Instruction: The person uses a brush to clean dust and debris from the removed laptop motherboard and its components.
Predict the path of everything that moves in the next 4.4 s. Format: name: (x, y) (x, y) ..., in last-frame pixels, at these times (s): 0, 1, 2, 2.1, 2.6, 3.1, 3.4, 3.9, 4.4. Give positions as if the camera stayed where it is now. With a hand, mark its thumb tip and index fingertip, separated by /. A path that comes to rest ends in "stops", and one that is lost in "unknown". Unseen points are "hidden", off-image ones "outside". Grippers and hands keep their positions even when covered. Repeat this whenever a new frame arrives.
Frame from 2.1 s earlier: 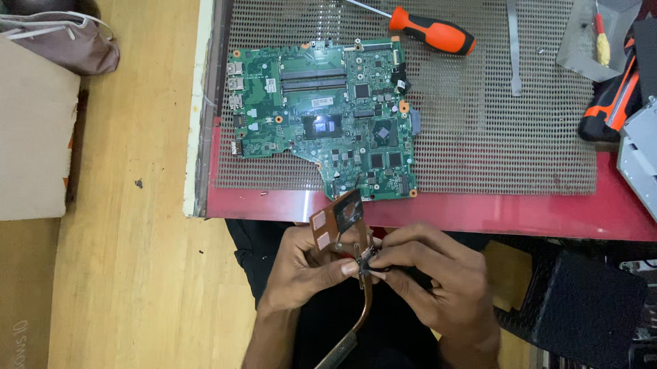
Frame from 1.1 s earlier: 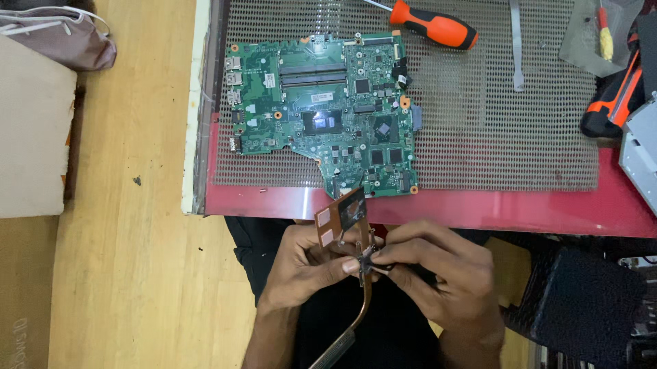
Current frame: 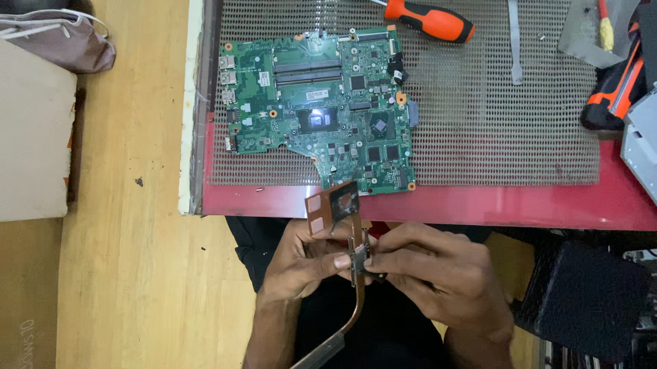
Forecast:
copper heatsink with heat pipe: (358, 263) (358, 265) (357, 267) (356, 267) (354, 268) (359, 270) (359, 268) (363, 283) (368, 287)
flat black metal scraper card: (380, 269) (392, 281) (392, 268) (397, 264) (391, 269) (385, 269) (383, 271) (414, 255) (402, 240)
black square film with thermal paste: (344, 201) (336, 216) (336, 208) (332, 208) (334, 202) (351, 199) (352, 196) (357, 215) (367, 220)
left hand: (349, 265)/(364, 245) (347, 269)/(365, 250) (347, 269)/(366, 247) (345, 269)/(360, 251) (344, 270)/(364, 249) (351, 271)/(371, 254) (348, 268)/(370, 252) (354, 285)/(373, 266) (360, 290)/(387, 265)
right hand: (374, 270)/(368, 267) (380, 262)/(378, 260) (384, 255)/(381, 257) (394, 255)/(388, 253) (388, 260)/(383, 262) (375, 265)/(375, 265) (377, 268)/(376, 270) (410, 235)/(410, 235) (396, 228)/(398, 225)

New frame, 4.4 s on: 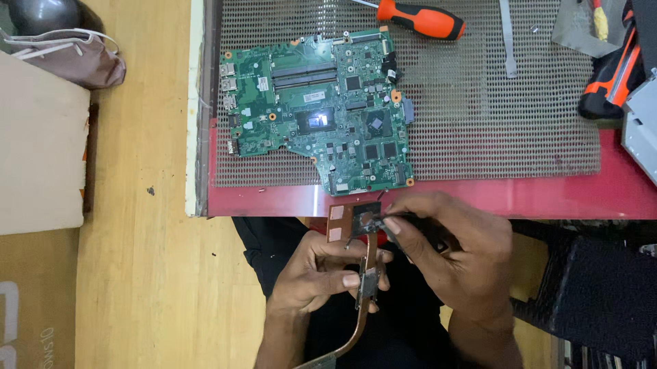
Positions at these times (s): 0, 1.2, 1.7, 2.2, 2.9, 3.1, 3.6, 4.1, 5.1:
black square film with thermal paste: (366, 217) (368, 217) (372, 216) (372, 215) (369, 214) (368, 216) (371, 215) (372, 215) (392, 214)
right hand: (391, 222)/(394, 219) (389, 216)/(393, 215) (389, 215)/(397, 210) (390, 216)/(398, 220) (387, 218)/(396, 221) (383, 219)/(390, 222) (392, 218)/(400, 222) (389, 216)/(399, 220) (405, 212)/(406, 210)

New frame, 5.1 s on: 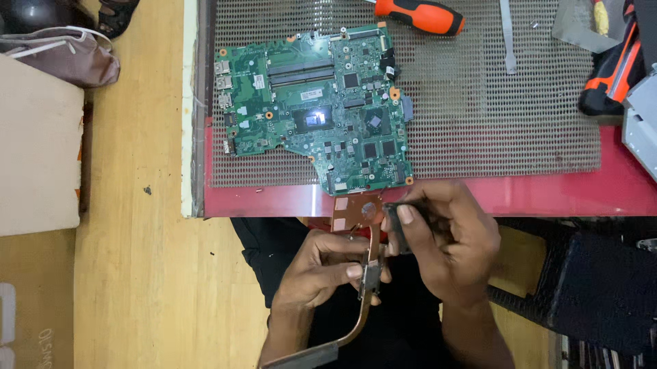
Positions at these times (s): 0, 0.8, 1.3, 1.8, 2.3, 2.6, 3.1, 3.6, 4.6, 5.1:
flat black metal scraper card: (402, 230) (430, 224) (424, 223) (423, 224) (429, 224) (428, 233) (423, 240) (420, 246) (410, 288) (422, 274)
left hand: (364, 275)/(386, 258) (364, 277)/(391, 261) (366, 282)/(386, 236) (367, 283)/(381, 247) (368, 281)/(382, 249) (365, 279)/(379, 241) (366, 280)/(383, 243) (365, 276)/(383, 238) (356, 263)/(364, 218) (359, 264)/(363, 215)
right hand: (406, 211)/(406, 209) (400, 227)/(415, 215) (407, 216)/(402, 210) (396, 210)/(398, 213) (401, 211)/(406, 208) (398, 218)/(401, 214) (396, 220)/(401, 217) (390, 232)/(391, 226) (380, 275)/(378, 271) (375, 293)/(368, 289)

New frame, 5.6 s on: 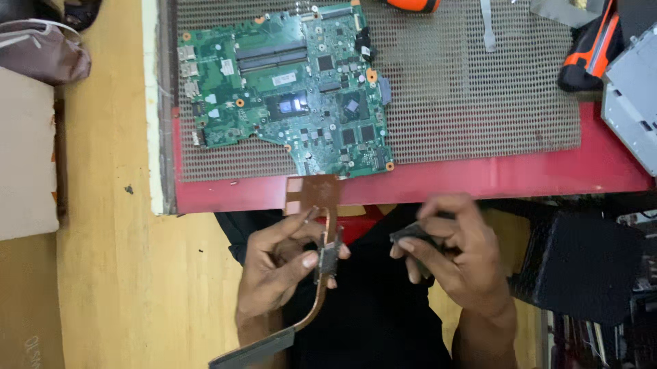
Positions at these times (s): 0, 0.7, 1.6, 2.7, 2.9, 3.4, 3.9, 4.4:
copper heatsink with heat pipe: (328, 258) (286, 262) (287, 252) (285, 201) (288, 178) (280, 235) (202, 215) (192, 174)
flat black metal scraper card: (416, 246) (360, 267) hidden (363, 277) (372, 251) (391, 190) (426, 193) (438, 93)
left hand: (316, 260)/(322, 213) (267, 271)/(262, 221) (274, 259)/(266, 200) (275, 260)/(289, 196) (290, 253)/(284, 197) (303, 230)/(298, 189) (262, 210)/(259, 191) (205, 172)/(212, 162)
right hand: (408, 247)/(422, 227) (362, 287)/(371, 282) (337, 261)/(331, 261) (308, 286)/(297, 286) (358, 230)/(337, 238) (365, 200)/(358, 188) (387, 201)/(388, 154) (542, 153)/(504, 154)

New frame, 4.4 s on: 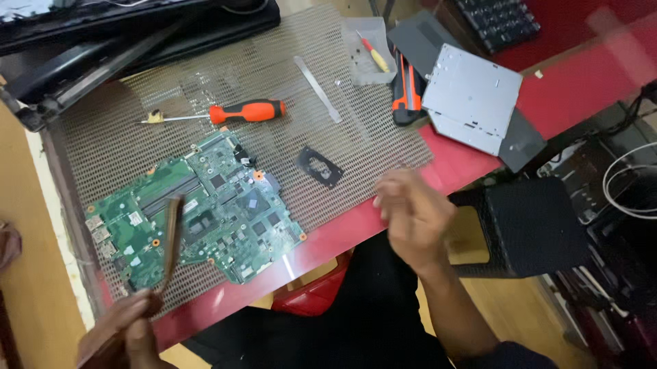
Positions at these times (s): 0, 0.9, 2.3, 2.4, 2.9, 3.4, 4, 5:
copper heatsink with heat pipe: (128, 323) (70, 350) (99, 290) (92, 286) (148, 321) (141, 326) (181, 322) (99, 303)
blue-handled paintbrush: hidden hidden (274, 267) (289, 185) (269, 270) (335, 167) (317, 184) (368, 160)
left hand: (140, 316)/(147, 301) (116, 301)/(123, 296) (146, 270)/(164, 265) (145, 268)/(162, 262) (147, 282)/(159, 269) (162, 300)/(162, 285) (177, 287)/(161, 282) (153, 297)/(171, 284)
right hand: (391, 189)/(375, 195) (330, 206)/(315, 199) (241, 252)/(186, 253) (229, 211)/(183, 195) (237, 234)/(197, 223) (270, 186)/(261, 104) (271, 205)/(267, 147) (338, 194)/(352, 118)

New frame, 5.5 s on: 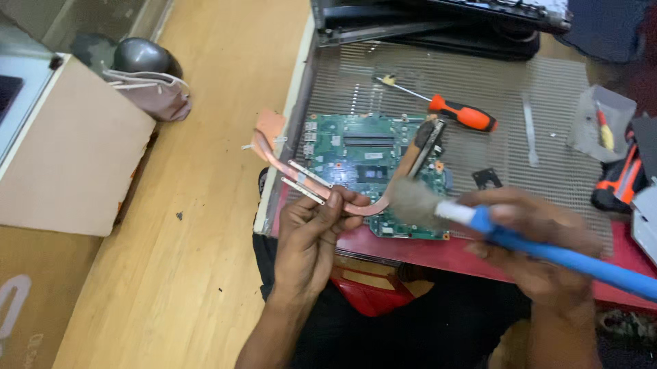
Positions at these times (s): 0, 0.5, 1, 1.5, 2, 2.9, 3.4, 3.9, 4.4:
copper heatsink with heat pipe: (308, 183) (318, 196) (324, 194) (298, 195) (313, 218) (346, 188) (337, 188) (287, 176) (327, 191)
blue-handled paintbrush: (508, 236) (536, 255) (484, 244) (451, 285) (649, 264) (590, 236) (630, 239) (550, 209) (543, 205)
left hand: (340, 202)/(356, 201) (342, 214)/(354, 212) (347, 217)/(358, 216) (334, 217)/(345, 221) (336, 244)/(349, 256) (372, 205)/(381, 207) (364, 210)/(373, 210) (316, 196)/(324, 195) (370, 209)/(380, 214)
right hand: (520, 250)/(517, 212) (536, 238)/(518, 229) (458, 264)/(469, 230) (457, 295)/(468, 272) (596, 262)/outside (559, 235)/(605, 198) (629, 253)/(653, 233) (573, 218)/(571, 204) (580, 225)/(583, 209)

